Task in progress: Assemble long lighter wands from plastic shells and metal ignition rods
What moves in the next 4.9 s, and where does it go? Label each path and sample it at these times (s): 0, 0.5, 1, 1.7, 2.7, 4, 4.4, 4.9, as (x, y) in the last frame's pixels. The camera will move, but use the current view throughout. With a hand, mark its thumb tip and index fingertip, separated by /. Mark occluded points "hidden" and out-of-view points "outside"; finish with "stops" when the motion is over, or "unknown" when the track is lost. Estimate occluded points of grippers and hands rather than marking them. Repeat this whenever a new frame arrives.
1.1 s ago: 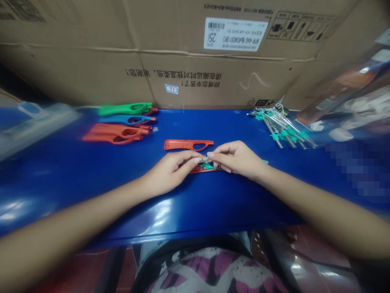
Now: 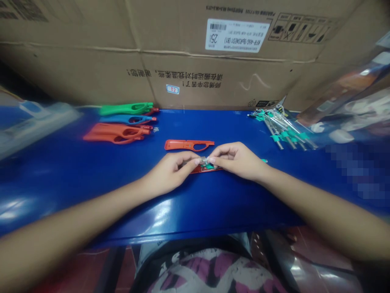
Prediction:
left hand: (204, 161)/(205, 167) (203, 162)/(207, 167) (202, 161)/(205, 165) (194, 165)/(196, 167) (193, 169)/(191, 170) (187, 170)/(189, 167) (186, 169)/(188, 165) (192, 176)/(198, 167)
right hand: (206, 163)/(210, 163) (207, 159)/(210, 163) (207, 160)/(210, 163) (210, 159)/(210, 163) (211, 157)/(211, 160) (223, 169)/(218, 170) (223, 168)/(218, 170) (223, 166)/(216, 165)

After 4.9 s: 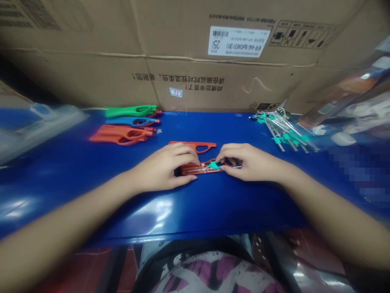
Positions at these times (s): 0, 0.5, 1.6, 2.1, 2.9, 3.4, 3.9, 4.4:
red lighter body with metal ignition rod: (204, 168) (204, 167) (205, 168) (205, 168) (205, 168) (205, 167) (203, 158) (203, 167)
red plastic cover shell: (192, 146) (192, 146) (204, 158) (205, 163) (205, 165) (205, 165) (203, 157) (204, 164)
left hand: (194, 176)/(201, 168) (190, 172)/(197, 168) (196, 153)/(200, 152) (196, 172)/(201, 163) (192, 172)/(198, 165) (196, 170)/(199, 167) (193, 163)/(194, 162) (202, 157)/(201, 174)
right hand: (224, 167)/(218, 167) (225, 167)/(222, 169) (218, 164)/(210, 146) (217, 170)/(213, 160) (216, 172)/(211, 162) (217, 171)/(212, 167) (220, 161)/(218, 159) (215, 172)/(206, 161)

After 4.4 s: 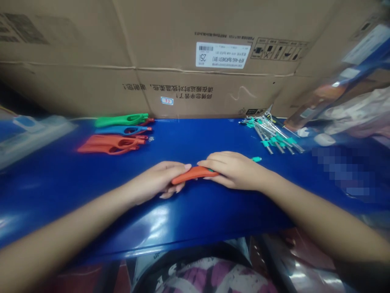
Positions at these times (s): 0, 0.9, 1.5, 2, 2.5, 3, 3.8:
red lighter body with metal ignition rod: (195, 174) (195, 170) (190, 163) (177, 150) (185, 166) (188, 171) (192, 165)
red plastic cover shell: (195, 172) (195, 168) (190, 161) (177, 148) (185, 165) (188, 170) (192, 164)
left hand: (193, 165)/(193, 181) (190, 179)/(193, 170) (180, 166)/(183, 161) (168, 155)/(170, 150) (193, 173)/(179, 181) (188, 180)/(186, 177) (183, 173)/(183, 164)
right hand: (207, 178)/(198, 168) (213, 174)/(211, 173) (212, 167)/(209, 156) (223, 149)/(224, 149) (211, 165)/(208, 162) (211, 171)/(211, 170) (218, 160)/(218, 155)

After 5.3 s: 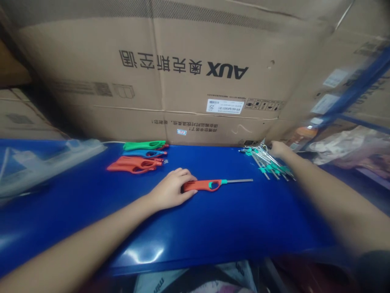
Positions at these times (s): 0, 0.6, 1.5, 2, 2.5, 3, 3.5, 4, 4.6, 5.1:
red lighter body with metal ignition rod: (202, 186) (204, 187) (201, 193) (201, 192) (203, 191) (209, 191) stops
red plastic cover shell: (202, 185) (204, 186) (201, 191) (201, 191) (203, 191) (209, 190) stops
black and yellow screwdriver: hidden (265, 130) (191, 167) (191, 166) (202, 162) (215, 167) (215, 169) (215, 171) (215, 170) (227, 164)
left hand: (196, 191)/(198, 183) (195, 192)/(199, 184) (195, 199)/(204, 187) (195, 199)/(202, 189) (196, 198)/(201, 192) (189, 174)/(183, 168) (182, 166)/(180, 168) (168, 163)/(169, 163) (193, 172)/(192, 168) (194, 177)/(194, 178)
right hand: (267, 152)/(266, 148) (262, 135)/(266, 131) (189, 169)/(189, 166) (188, 169)/(186, 166) (199, 162)/(203, 159) (217, 165)/(220, 165) (217, 166)/(221, 166) (217, 167)/(220, 167) (217, 167)/(221, 166) (226, 157)/(230, 155)

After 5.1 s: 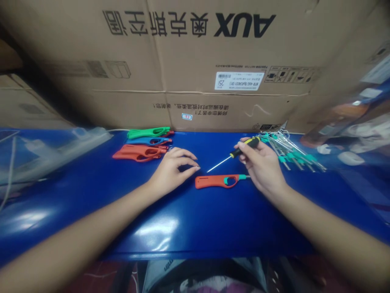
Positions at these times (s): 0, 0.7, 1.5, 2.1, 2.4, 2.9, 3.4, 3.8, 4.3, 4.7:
red lighter body with metal ignition rod: (216, 181) (216, 181) (215, 182) (224, 189) (224, 190) (224, 190) (222, 190) (227, 189) stops
red plastic cover shell: (216, 181) (216, 180) (215, 181) (224, 188) (224, 189) (224, 189) (222, 190) (227, 187) stops
black and yellow screwdriver: (238, 152) (239, 159) (242, 161) (243, 164) (237, 168) (235, 171) (230, 170) (227, 165) (230, 167) (227, 171)
left hand: (199, 167)/(200, 168) (208, 185)/(208, 185) (208, 193)/(209, 169) (219, 203)/(223, 185) (219, 203)/(223, 187) (219, 203)/(223, 190) (219, 205)/(222, 191) (215, 201)/(219, 194) (218, 201)/(223, 188) (218, 202)/(224, 187)
right hand: (238, 143)/(242, 141) (238, 152)/(244, 149) (240, 160)/(244, 150) (232, 171)/(247, 149) (228, 178)/(240, 155) (225, 183)/(237, 158) (221, 180)/(222, 155) (216, 173)/(214, 154) (235, 166)/(215, 146) (237, 169)/(217, 151)

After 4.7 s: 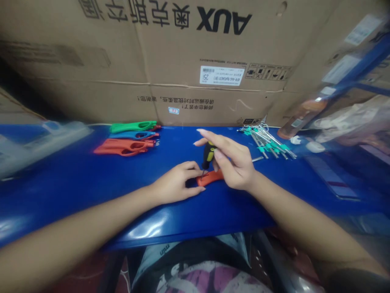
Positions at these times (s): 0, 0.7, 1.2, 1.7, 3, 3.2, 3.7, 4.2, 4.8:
black and yellow screwdriver: (208, 155) (209, 153) (212, 153) (215, 156) (209, 162) (212, 163) (210, 153) (214, 159) (209, 155)
right hand: (218, 154)/(199, 137) (216, 150)/(199, 138) (203, 158)/(206, 138) (208, 157)/(203, 140) (216, 163)/(197, 148) (214, 161)/(201, 144) (218, 149)/(202, 135) (207, 163)/(203, 148) (216, 152)/(199, 139)

